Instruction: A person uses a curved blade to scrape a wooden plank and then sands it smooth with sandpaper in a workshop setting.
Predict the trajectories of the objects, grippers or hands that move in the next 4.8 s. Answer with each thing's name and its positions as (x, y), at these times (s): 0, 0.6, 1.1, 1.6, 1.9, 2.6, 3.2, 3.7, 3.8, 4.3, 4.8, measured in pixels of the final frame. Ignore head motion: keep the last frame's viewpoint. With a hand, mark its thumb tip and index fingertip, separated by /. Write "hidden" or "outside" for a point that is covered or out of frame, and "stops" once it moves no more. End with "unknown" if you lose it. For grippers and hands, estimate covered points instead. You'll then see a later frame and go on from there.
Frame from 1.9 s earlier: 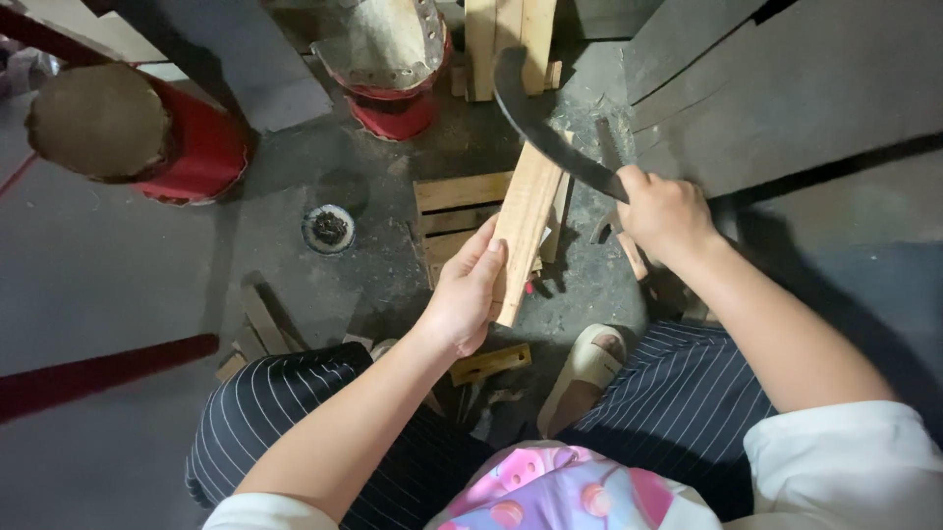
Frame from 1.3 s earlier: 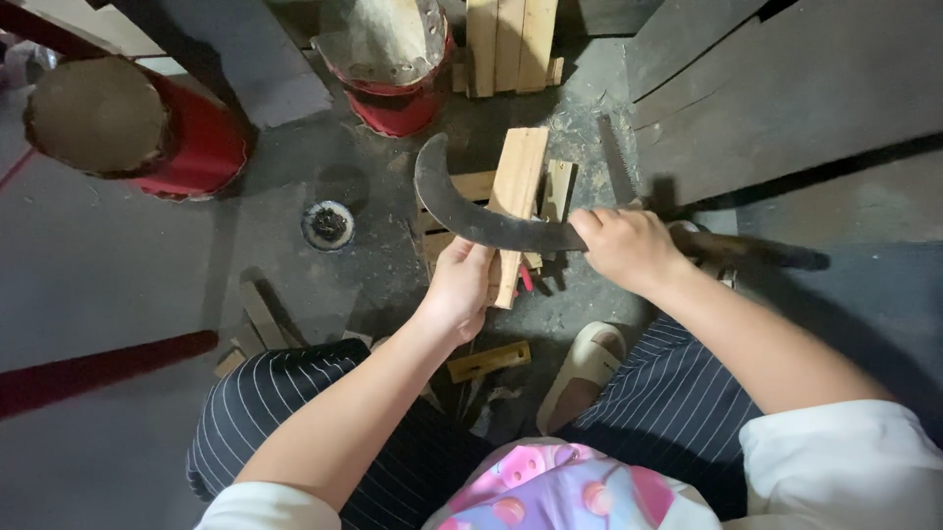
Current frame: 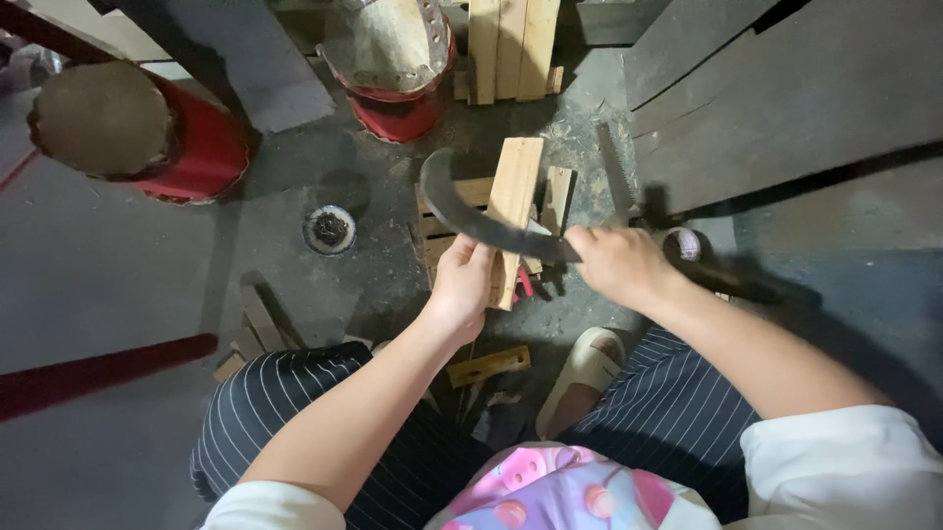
light wooden plank: (511, 215) (529, 243) (516, 222) (525, 237) (524, 240) (533, 243) (524, 227) (506, 207) (511, 205) (563, 239) (550, 227)
curved blade with long handle: (548, 247) (568, 191) (549, 238) (574, 197) (572, 201) (599, 171) (611, 152) (744, 232) (716, 272) (543, 325) (619, 254)
left hand: (491, 233)/(504, 228) (501, 254)/(509, 238) (493, 242)/(493, 222) (504, 251)/(505, 228) (503, 255)/(505, 231) (506, 255)/(512, 236) (498, 238)/(507, 227) (487, 221)/(504, 238) (491, 222)/(515, 238) (539, 259)/(533, 281) (534, 236)/(552, 220)
right hand: (577, 254)/(580, 246) (609, 218)/(605, 212) (582, 244)/(587, 236) (595, 228)/(605, 218) (593, 232)/(603, 223) (615, 200)/(627, 193) (610, 187)/(623, 183) (745, 269)/(756, 317) (714, 312)/(712, 350) (545, 352)/(549, 355) (625, 271)/(600, 292)

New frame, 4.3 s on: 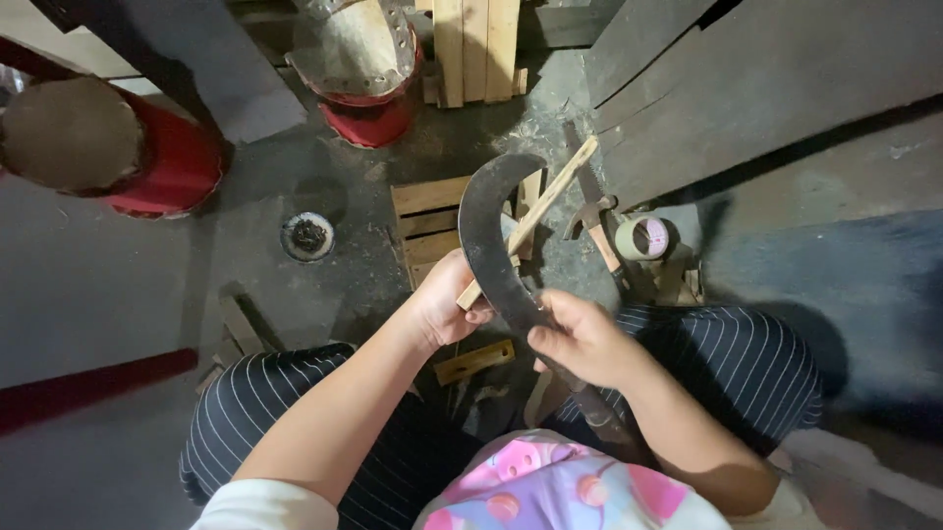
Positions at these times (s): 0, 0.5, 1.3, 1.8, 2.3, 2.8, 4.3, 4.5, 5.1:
light wooden plank: (529, 222) (517, 212) (536, 195) (528, 214) (522, 212) (509, 225) (512, 233) (509, 237) (514, 241)
curved blade with long handle: (516, 305) (582, 232) (511, 300) (506, 300) (523, 275) (541, 255) (570, 235) (547, 260) (564, 244)
left hand: (508, 243)/(504, 265) (502, 221)/(519, 206) (504, 214)/(516, 201) (504, 228)/(514, 217) (493, 225)/(505, 207) (488, 227)/(498, 211) (483, 243)/(493, 226) (483, 244)/(493, 227) (488, 249)/(500, 230)
right hand: (519, 330)/(524, 334) (588, 247)/(567, 270) (506, 330)/(524, 237) (509, 332)/(511, 265) (522, 307)/(538, 226) (541, 286)/(543, 218) (555, 257)/(615, 179) (537, 287)/(596, 201) (548, 270)/(616, 173)

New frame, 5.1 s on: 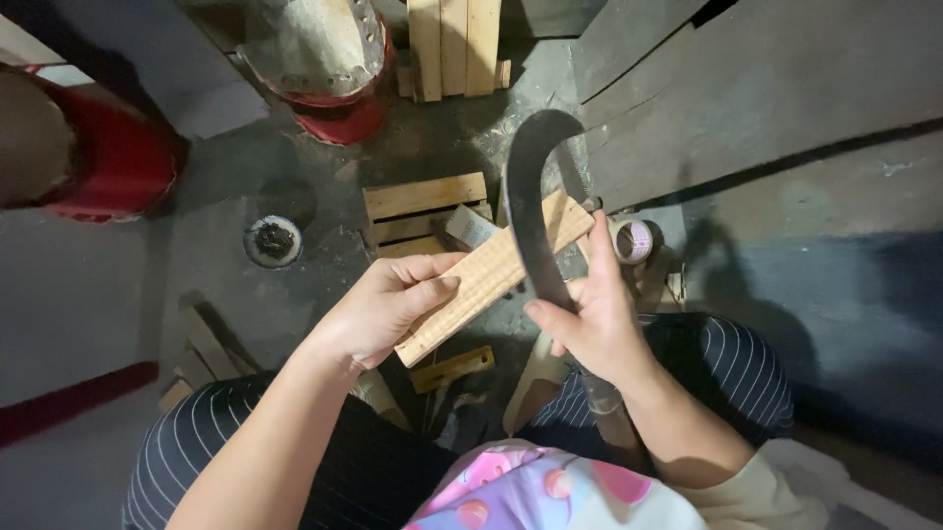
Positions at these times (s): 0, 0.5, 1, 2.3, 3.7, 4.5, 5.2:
curved blade with long handle: (547, 280) (560, 269) (568, 265) (542, 282) (561, 266) (549, 270) (545, 273)
right hand: (529, 309)/(604, 205) (541, 294)/(589, 192) (553, 286)/(585, 201) (530, 309)/(590, 211) (543, 290)/(585, 195) (534, 297)/(579, 206) (536, 299)/(579, 209)

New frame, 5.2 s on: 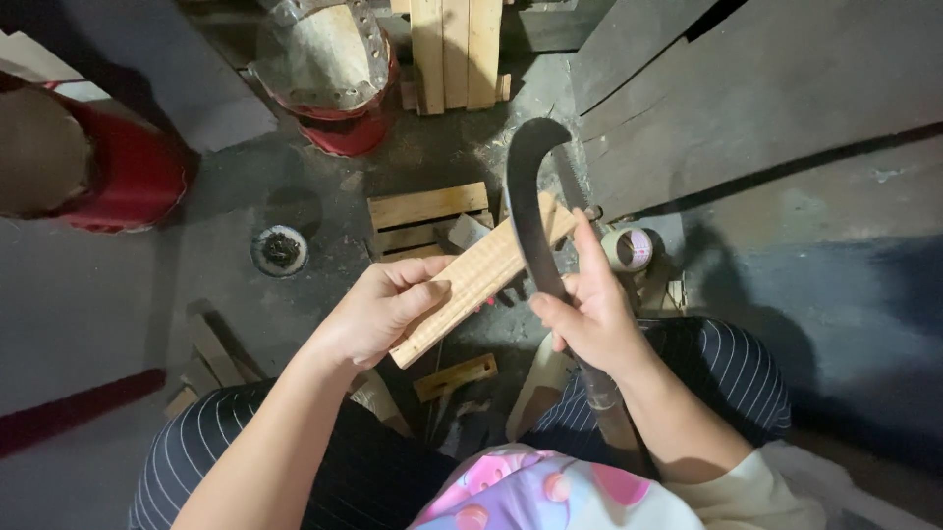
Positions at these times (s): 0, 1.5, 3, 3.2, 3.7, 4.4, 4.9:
light wooden plank: (482, 275) (496, 298) (518, 267) (520, 267) (515, 273) (493, 289) (496, 285)
curved blade with long handle: (545, 278) (579, 254) (512, 308) (514, 306) (510, 310) (592, 250) (531, 281)
left hand: (458, 285)/(471, 263) (482, 340)/(489, 338) (486, 277)/(507, 291) (485, 276)/(507, 288) (480, 283)/(500, 294) (454, 290)/(476, 308) (459, 288)/(489, 288)
right hand: (536, 303)/(577, 216) (564, 270)/(586, 194) (504, 339)/(574, 236) (505, 339)/(571, 237) (499, 340)/(569, 239) (580, 269)/(647, 196) (519, 313)/(592, 222)

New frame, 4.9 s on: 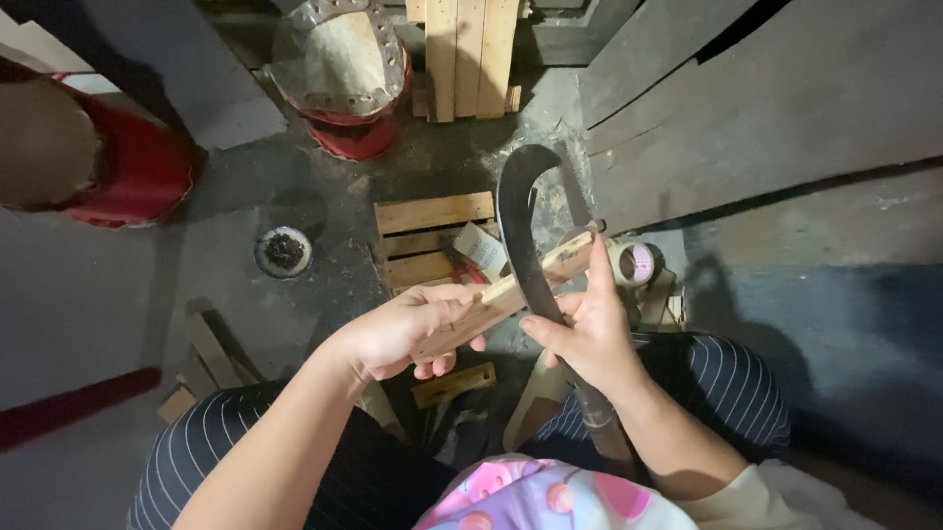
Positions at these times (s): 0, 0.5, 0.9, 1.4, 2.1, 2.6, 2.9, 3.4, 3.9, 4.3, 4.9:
light wooden plank: (504, 297) (498, 300) (499, 304) (492, 312) (497, 306) (502, 300) (502, 298) (509, 287) (468, 228) (499, 246) (347, 127)
curved blade with long handle: (538, 294) (561, 278) (563, 274) (566, 261) (565, 263) (566, 263) (569, 259) (570, 268) (578, 251) (494, 314) (439, 306)
left hand: (468, 299)/(497, 300) (461, 303)/(488, 306) (458, 307)/(489, 310) (456, 314)/(485, 319) (464, 311)/(491, 300) (469, 319)/(486, 299) (468, 323)/(486, 298) (481, 329)/(496, 289) (439, 244)/(458, 239) (462, 253)/(474, 275) (326, 163)/(344, 145)
right hand: (526, 326)/(600, 237) (540, 303)/(580, 223) (548, 298)/(578, 223) (552, 288)/(562, 241) (546, 288)/(573, 214) (553, 294)/(583, 220) (551, 289)/(578, 220) (549, 293)/(589, 213) (575, 273)/(581, 223) (484, 352)/(517, 268) (433, 327)/(459, 274)

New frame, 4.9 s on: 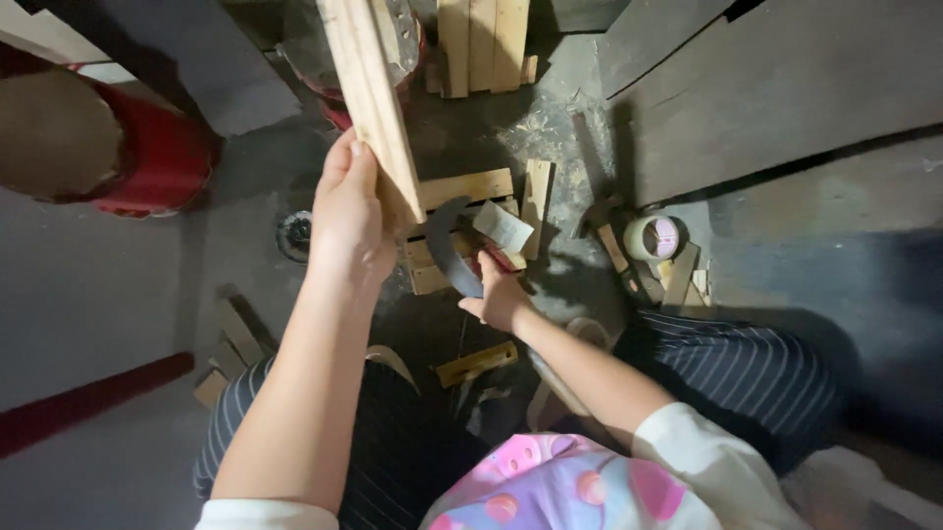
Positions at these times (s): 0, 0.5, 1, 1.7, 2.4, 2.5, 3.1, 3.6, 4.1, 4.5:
light wooden plank: (373, 103) (389, 101) (408, 112) (457, 105) (461, 101) (456, 97) (458, 119) (500, 161) (498, 186) (499, 191)
curved blade with long handle: (469, 284) (488, 314) (685, 162) (573, 210) (550, 137) stops
small piece of sandpaper: (502, 227) (502, 227) (502, 227) (502, 227) (502, 227) (502, 227) (526, 159) (498, 129) (489, 163) (498, 154)
left hand: (354, 141)/(369, 122) (370, 133)/(386, 116) (398, 129)/(420, 137) (433, 136)/(453, 133) (438, 125)/(458, 128) (438, 128)/(458, 130) (436, 134)/(476, 157) (484, 176)/(504, 193) (492, 191)/(504, 209) (493, 202)/(504, 213)
right hand: (458, 306)/(483, 253) (515, 362)/(518, 330) (686, 202)/(708, 183) (570, 244)/(585, 232) (557, 188)/(551, 183) (522, 202)/(532, 199) (549, 143)/(532, 155) (515, 160)/(511, 146) (509, 184)/(485, 176) (516, 177)/(498, 169)

